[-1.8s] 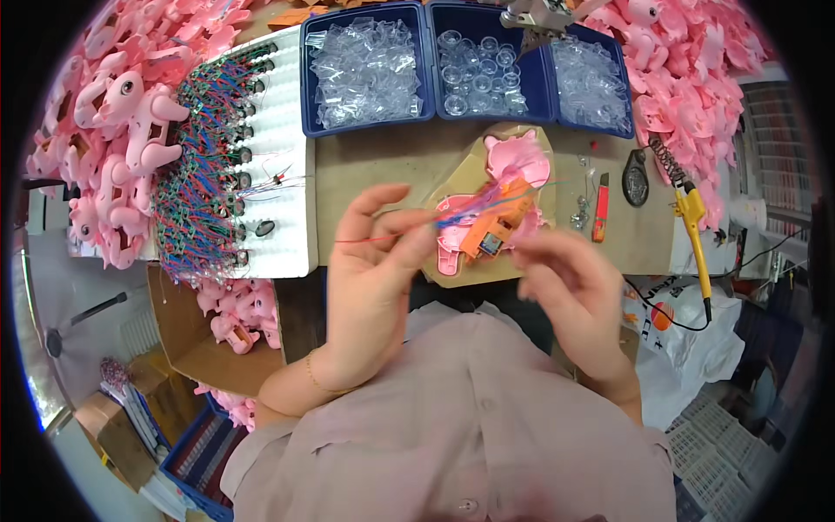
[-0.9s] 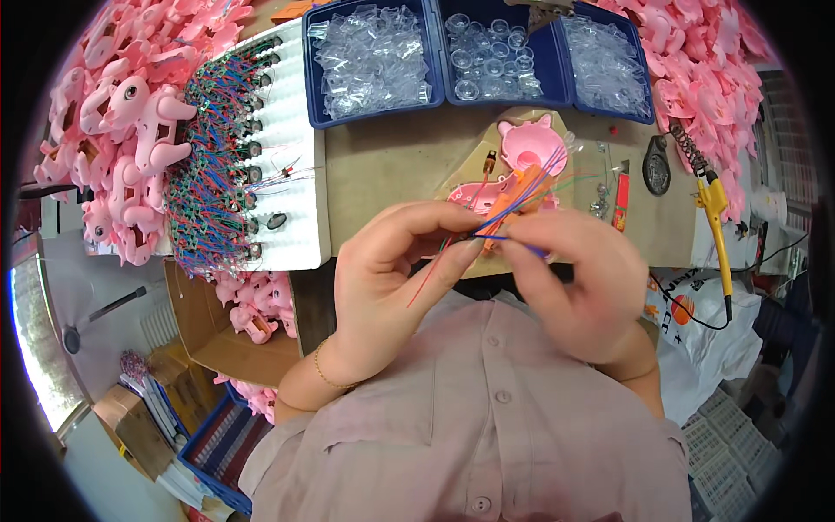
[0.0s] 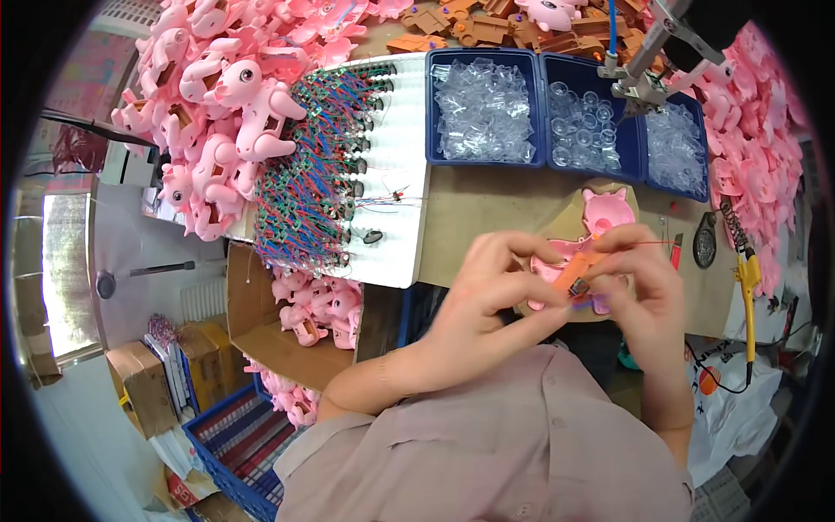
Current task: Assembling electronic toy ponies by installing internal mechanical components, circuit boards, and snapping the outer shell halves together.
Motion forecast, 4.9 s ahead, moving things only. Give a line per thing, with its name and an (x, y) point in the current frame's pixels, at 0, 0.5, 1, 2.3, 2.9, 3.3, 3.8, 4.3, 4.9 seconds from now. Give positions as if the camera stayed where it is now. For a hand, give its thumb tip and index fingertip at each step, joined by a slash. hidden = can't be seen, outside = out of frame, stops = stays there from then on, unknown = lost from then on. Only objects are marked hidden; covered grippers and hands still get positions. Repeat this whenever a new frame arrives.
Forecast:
wire harness with circuit board and speaker: (579, 286) hidden hidden (527, 272) (534, 278) (534, 270) (535, 269) (535, 270) (530, 262)
yellow soldering iron: (748, 269) (748, 269) (748, 269) (691, 274) (682, 279) (691, 334) (613, 375) (605, 374) (632, 373)
left hand: (558, 317)/(555, 307) (424, 214)/(420, 221) (551, 261)/(554, 245) (545, 309)/(549, 301) (556, 307)/(555, 301) (561, 299)/(558, 299) stops
right hand: (599, 283)/(595, 276) (501, 208)/(489, 179) (754, 296)/(776, 282) (635, 281)/(664, 276) (657, 295)/(673, 274) (701, 390)/(736, 336) (596, 415)/(632, 398) (603, 403)/(615, 374) (612, 419)/(653, 402)

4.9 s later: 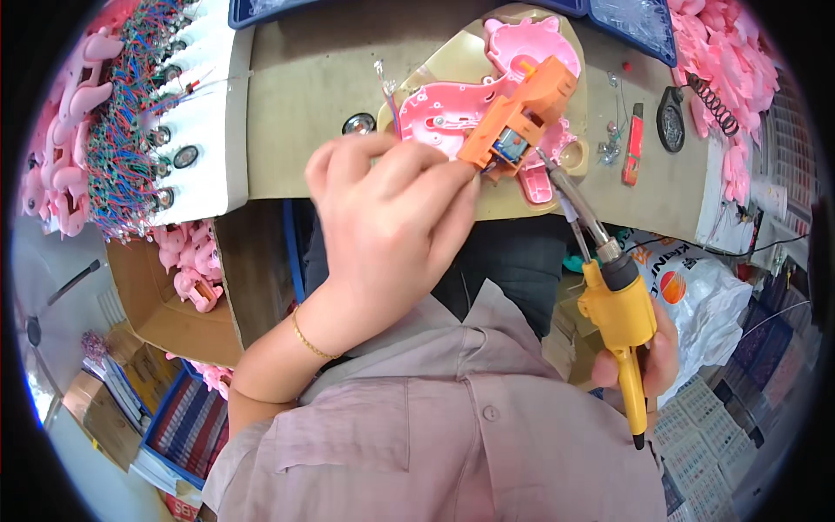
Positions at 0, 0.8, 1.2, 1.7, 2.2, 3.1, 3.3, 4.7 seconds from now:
wire harness with circuit board and speaker: (397, 128) (418, 136) (420, 131) (417, 131) (415, 128) (437, 159) (415, 130) (403, 132)
yellow soldering iron: (618, 308) (621, 292) (630, 289) (617, 291) (596, 305) (653, 280) (659, 282) (596, 303)
left hand: (462, 185)/(457, 178) (458, 176)/(460, 168) (472, 180)/(472, 171) (469, 180)/(460, 173) (469, 182)/(465, 174) (461, 169)/(458, 121) (474, 186)/(481, 172) (473, 186)/(478, 177)
right hand: (580, 366)/(650, 346) (595, 353)/(678, 301) (604, 362)/(679, 301) (592, 356)/(671, 307) (576, 347)/(625, 344) (629, 359)/(701, 303) (632, 360)/(703, 300) (582, 359)/(624, 330)

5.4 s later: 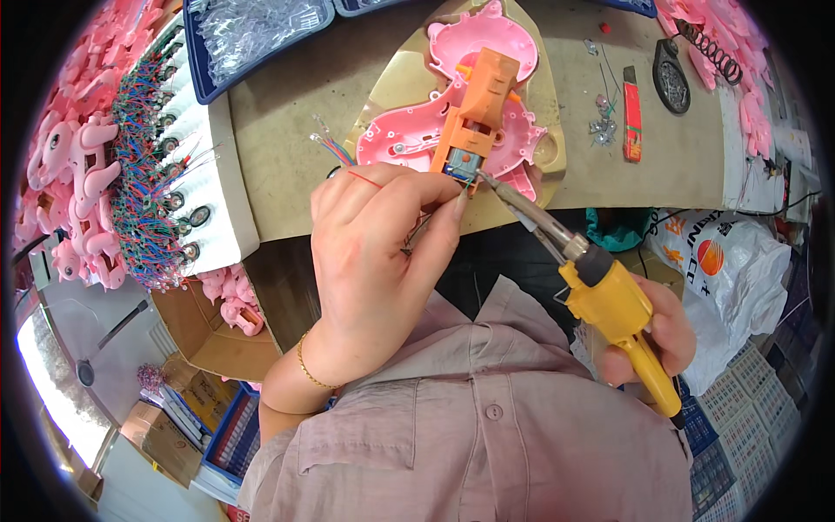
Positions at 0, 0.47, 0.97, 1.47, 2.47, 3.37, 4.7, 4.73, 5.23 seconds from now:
wire harness with circuit board and speaker: (359, 170) (357, 168) (393, 203) (386, 204) (413, 208) (406, 207) (359, 213) (355, 213) (371, 129)
yellow soldering iron: (608, 299) (651, 274) (729, 233) (706, 222) (626, 259) (610, 266) (749, 115) stops
orange gearbox: (476, 117) (476, 117) (476, 117) (439, 142) (436, 124) (434, 124) (431, 156) (434, 155) (507, 161)
left hand: (448, 207)/(445, 197) (397, 213)/(412, 174) (369, 180)/(366, 117) (393, 136)/(395, 118) (458, 176)/(450, 170) (452, 174)/(448, 170) (373, 199)/(356, 193) (372, 203)/(355, 199) (360, 158)/(360, 127)
right hand: (584, 360)/(642, 331) (629, 350)/(697, 279) (728, 275)/(739, 236) (709, 266)/(726, 226) (619, 382)/(671, 292) (592, 342)/(657, 291) (477, 64)/(462, 39) (467, 81)/(451, 60) (575, 138)/(582, 120)

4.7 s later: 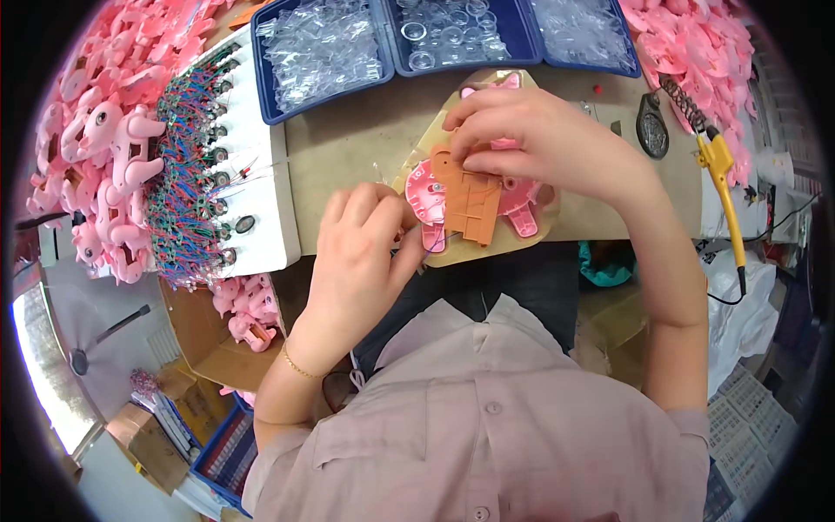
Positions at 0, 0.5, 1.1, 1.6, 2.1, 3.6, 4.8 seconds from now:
wire harness with circuit board and speaker: (402, 235) (429, 174) (430, 213) (433, 174) (430, 177) (440, 140) (433, 141)
orange gearbox: (468, 196) (518, 203) (491, 224) (468, 241) stops
left hand: (415, 228)/(403, 224) (416, 193)/(415, 169) (415, 220)/(404, 211) (413, 233)/(412, 202) (404, 244)/(415, 201) (453, 140)/(449, 128) (443, 129)/(443, 127)
right hand: (496, 145)/(486, 128) (567, 187)/(573, 175) (454, 217)/(443, 200) (462, 207)/(463, 197) (433, 197)/(424, 163) (487, 138)/(484, 122) (494, 195)/(493, 189)

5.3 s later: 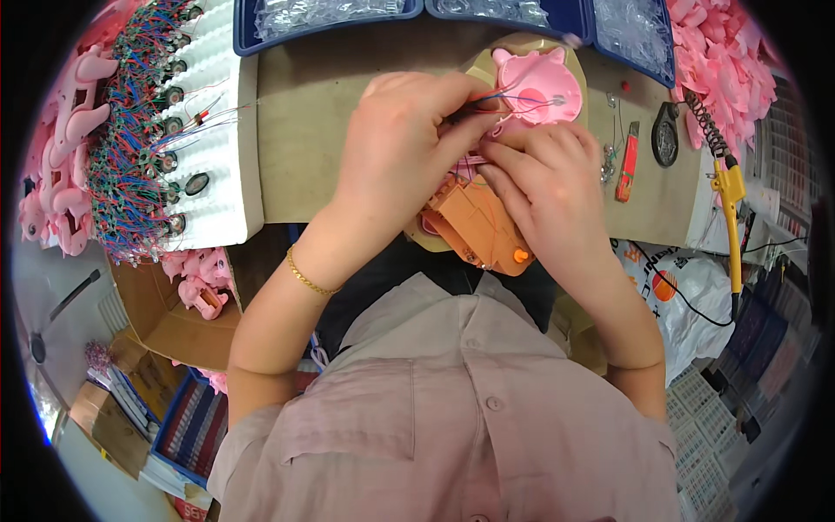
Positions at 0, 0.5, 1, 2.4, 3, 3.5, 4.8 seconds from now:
wire harness with circuit board and speaker: (485, 107) (490, 109) (490, 111) (441, 110) (442, 108) (442, 108) (433, 107)
orange gearbox: (480, 226) (480, 226) (480, 226) (494, 182) (495, 173) (524, 164) (510, 169)
left hand: (481, 119)/(477, 98) (475, 127)/(478, 102) (484, 125)/(485, 102) (435, 69)/(441, 47) (417, 224)/(436, 188) (479, 204)/(504, 160) (410, 140)/(393, 132)
right hand: (492, 169)/(494, 152) (502, 161)/(501, 147) (501, 162)/(499, 151) (533, 207)/(514, 140) (528, 209)/(506, 134) (543, 199)/(554, 147) (525, 87)/(513, 92)

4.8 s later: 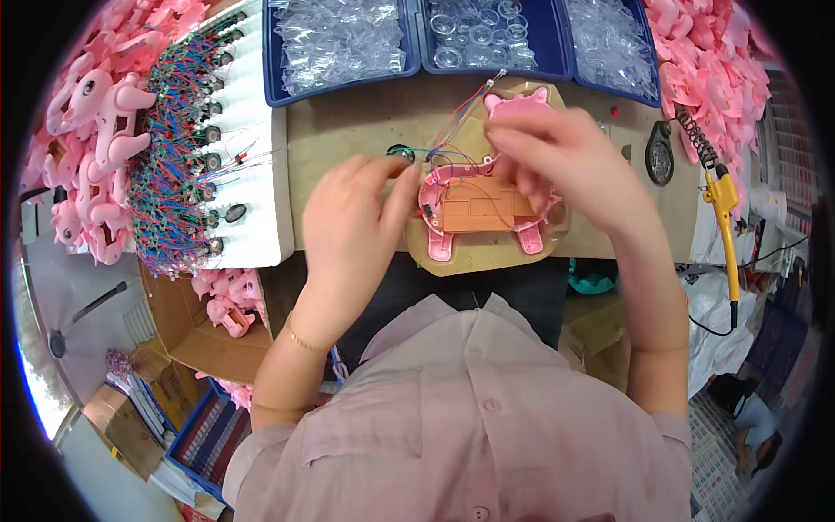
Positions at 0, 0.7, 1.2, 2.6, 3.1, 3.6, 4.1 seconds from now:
wire harness with circuit board and speaker: (433, 151) (492, 165) (481, 161) (480, 158) (498, 182) (523, 173) (496, 191)
left hand: (416, 181)/(402, 174) (477, 177)/(482, 160) (460, 160)/(457, 157) (460, 167)/(454, 163) (465, 229)/(476, 195) (505, 222)/(520, 190) (472, 229)/(485, 204)
right hand: (507, 130)/(500, 133) (488, 134)/(471, 117) (538, 159)/(536, 137) (506, 219)/(511, 207) (554, 169)/(541, 144) (573, 237)/(580, 231) (569, 228)/(574, 222)

